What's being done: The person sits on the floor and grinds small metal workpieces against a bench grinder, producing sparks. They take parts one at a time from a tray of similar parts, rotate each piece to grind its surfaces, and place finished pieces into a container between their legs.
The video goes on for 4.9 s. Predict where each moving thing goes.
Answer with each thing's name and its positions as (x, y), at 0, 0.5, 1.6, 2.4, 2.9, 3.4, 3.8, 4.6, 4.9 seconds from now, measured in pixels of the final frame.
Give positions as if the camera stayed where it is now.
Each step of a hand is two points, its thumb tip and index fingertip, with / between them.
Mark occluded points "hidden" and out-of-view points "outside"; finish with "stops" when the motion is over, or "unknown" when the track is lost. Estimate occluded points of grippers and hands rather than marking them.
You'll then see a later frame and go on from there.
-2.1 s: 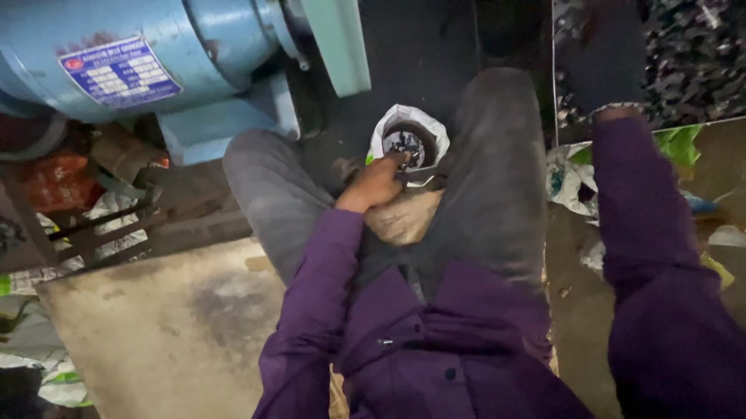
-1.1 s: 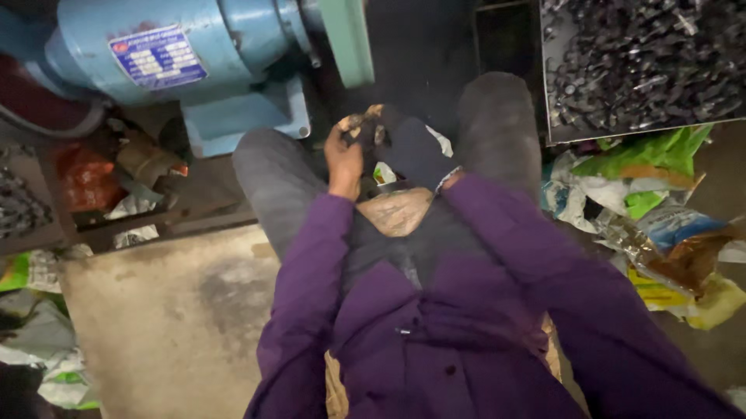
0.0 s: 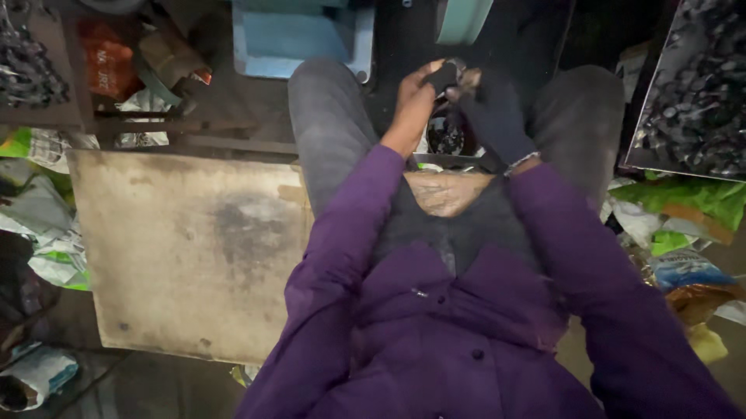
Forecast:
small metal workpiece: (458, 68) (462, 65) (451, 61) (479, 47) hidden hidden hidden hidden hidden
small metal workpiece: hidden hidden hidden hidden hidden (494, 65) (443, 94) (456, 63) (460, 63)
left hand: (440, 82)/(456, 58) (443, 65)/(456, 58) (437, 84)/(447, 62) (452, 86)/(462, 59) (451, 149)/(470, 125) (448, 94)/(459, 77) (435, 97)/(439, 72) (447, 76)/(453, 62) (440, 74)/(460, 64)
right hand: (452, 88)/(450, 89) (463, 72)/(456, 78) (450, 88)/(445, 93) (491, 41)/(484, 39) (686, 24)/(705, 11) (511, 77)/(517, 71) (453, 110)/(445, 125) (457, 89)/(455, 83) (468, 63)/(463, 79)

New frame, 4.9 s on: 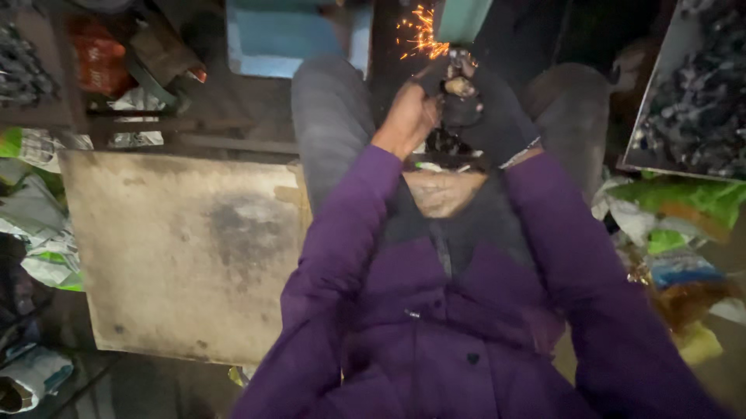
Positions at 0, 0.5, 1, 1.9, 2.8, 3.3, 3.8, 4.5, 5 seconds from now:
small metal workpiece: (458, 62) (464, 57) (469, 53) (445, 87) hidden hidden hidden hidden hidden
small metal workpiece: hidden hidden hidden hidden hidden (454, 82) (441, 88) (457, 63) (455, 58)
left hand: (437, 73)/(458, 63) (431, 91)/(442, 69) (449, 83)/(458, 57) (422, 90)/(438, 71) (469, 164)/(496, 136) (431, 85)/(442, 73) (430, 86)/(433, 70) (436, 90)/(445, 64) (439, 69)/(460, 56)
right hand: (465, 62)/(461, 79) (457, 96)/(458, 79) (482, 57)/(469, 67) (446, 95)/(459, 78) (672, 58)/(675, 56) (458, 84)/(473, 77) (449, 99)/(440, 107) (456, 86)/(458, 74) (465, 56)/(457, 67)

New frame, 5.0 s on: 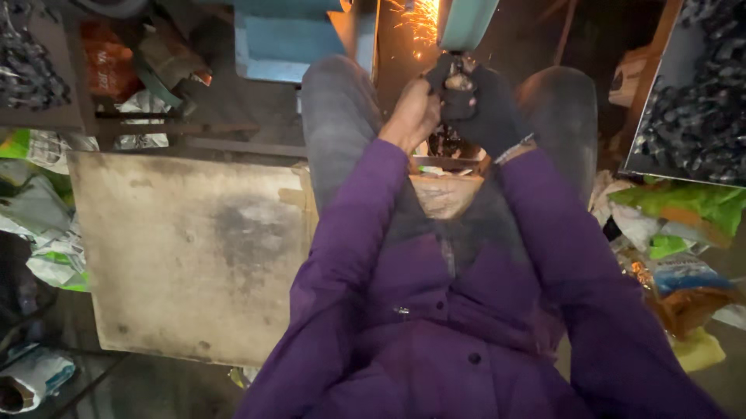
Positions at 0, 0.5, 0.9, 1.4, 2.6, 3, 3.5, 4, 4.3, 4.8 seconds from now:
small metal workpiece: (458, 64) (445, 93) (472, 59) hidden hidden hidden hidden hidden hidden hidden
small metal workpiece: hidden hidden hidden hidden hidden (517, 86) (446, 104) (460, 66) (455, 74) (456, 64)
left hand: (443, 74)/(464, 62) (433, 89)/(438, 67) (454, 80)/(466, 60) (452, 73)/(455, 74) (452, 152)/(470, 130) (453, 104)/(463, 97) (429, 101)/(432, 78) (436, 101)/(444, 74) (446, 80)/(456, 69) (444, 71)/(465, 66)
right hand: (468, 62)/(460, 73) (458, 91)/(449, 87) (485, 61)/(472, 66) (446, 84)/(444, 94) (664, 85)/(671, 69) (542, 84)/(540, 64) (452, 112)/(446, 119) (460, 82)/(453, 80) (452, 95)/(455, 88) (466, 70)/(457, 71)

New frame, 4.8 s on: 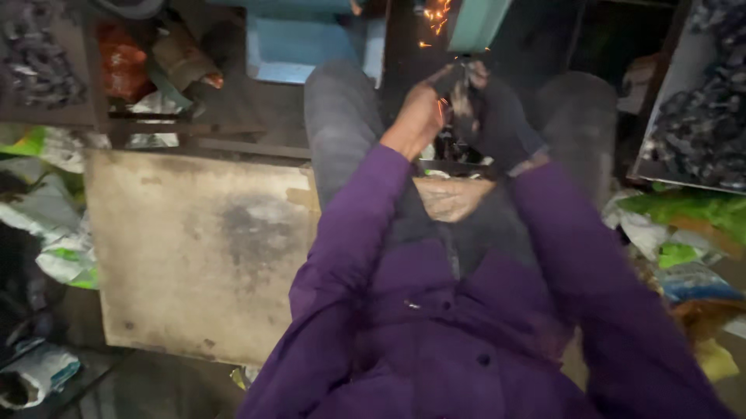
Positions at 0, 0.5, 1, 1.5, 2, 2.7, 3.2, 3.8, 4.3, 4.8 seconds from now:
small metal workpiece: (465, 68) (473, 69) (468, 73) (457, 90) (491, 56) hidden hidden hidden hidden hidden
small metal workpiece: hidden hidden hidden hidden hidden hidden hidden (440, 96) (465, 63) (469, 69)
left hand: (452, 74)/(474, 70) (451, 100)/(459, 66) (461, 92)/(461, 73) (445, 82)/(459, 76) (465, 103)/(475, 70) (465, 167)/(494, 138) (459, 147)/(478, 116) (441, 91)/(436, 71) (446, 93)/(459, 82) (452, 90)/(462, 68)
right hand: (475, 74)/(465, 75) (483, 75)/(473, 83) (466, 103)/(463, 97) (450, 102)/(448, 96) (512, 48)/(498, 47) (696, 34)/(705, 16) (675, 54)/(683, 41) (449, 111)/(454, 103) (466, 79)/(458, 86) (468, 94)/(468, 85)

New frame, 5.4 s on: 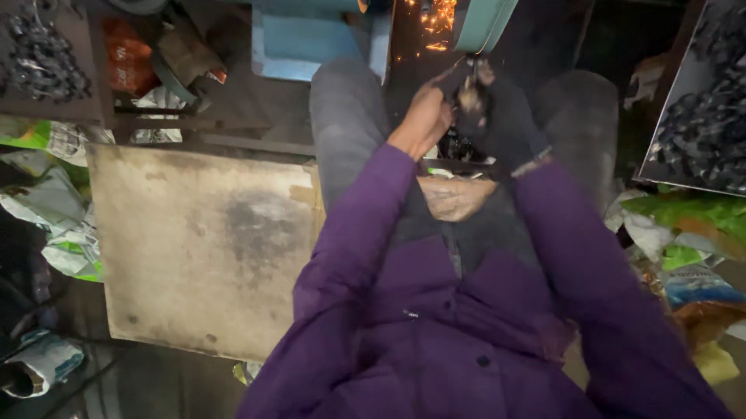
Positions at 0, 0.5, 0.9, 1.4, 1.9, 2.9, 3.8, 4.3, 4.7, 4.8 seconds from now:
small metal workpiece: (473, 66) (476, 71) (478, 76) (469, 72) (492, 54) hidden hidden hidden hidden hidden
small metal workpiece: hidden hidden hidden hidden hidden hidden (474, 66) (475, 82) (474, 66) (479, 69)
left hand: (454, 90)/(472, 66) (456, 87)/(463, 66) (461, 98)/(473, 71) (451, 79)/(463, 64) (462, 96)/(475, 64) (468, 112)/(477, 88) (454, 90)/(466, 79) (458, 86)/(475, 76) (461, 76)/(477, 62) (458, 86)/(472, 66)
right hand: (481, 71)/(472, 81) (487, 74)/(475, 81) (476, 96)/(474, 90) (459, 93)/(455, 90) (512, 39)/(497, 48) unknown

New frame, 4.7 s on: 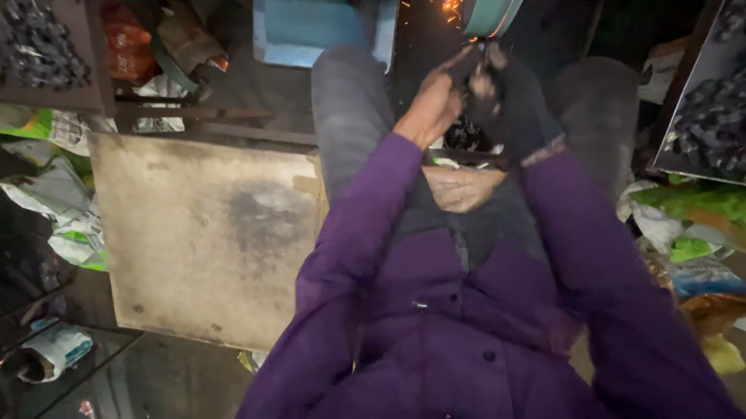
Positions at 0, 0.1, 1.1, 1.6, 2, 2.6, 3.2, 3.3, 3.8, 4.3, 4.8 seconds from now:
small metal workpiece: hidden hidden hidden hidden hidden hidden (512, 69) (470, 67) (476, 61) (491, 53) (481, 52)
left hand: (469, 62)/(486, 47) (466, 73)/(481, 52) (459, 87)/(473, 54) (459, 70)/(474, 61) (456, 79)/(470, 50) (492, 174)/(539, 155) (478, 99)/(488, 71) (459, 87)/(461, 59) (449, 93)/(461, 64) (460, 92)/(468, 53) (461, 67)/(483, 52)
right hand: (493, 58)/(484, 65) (490, 66)/(484, 68) (473, 87)/(471, 79) (464, 80)/(459, 79) (497, 53)/(493, 45) (719, 25)/(743, 4) (548, 65)/(554, 55) (492, 76)/(499, 67) (477, 81)/(467, 80) (488, 74)/(486, 63) (492, 56)/(486, 64)

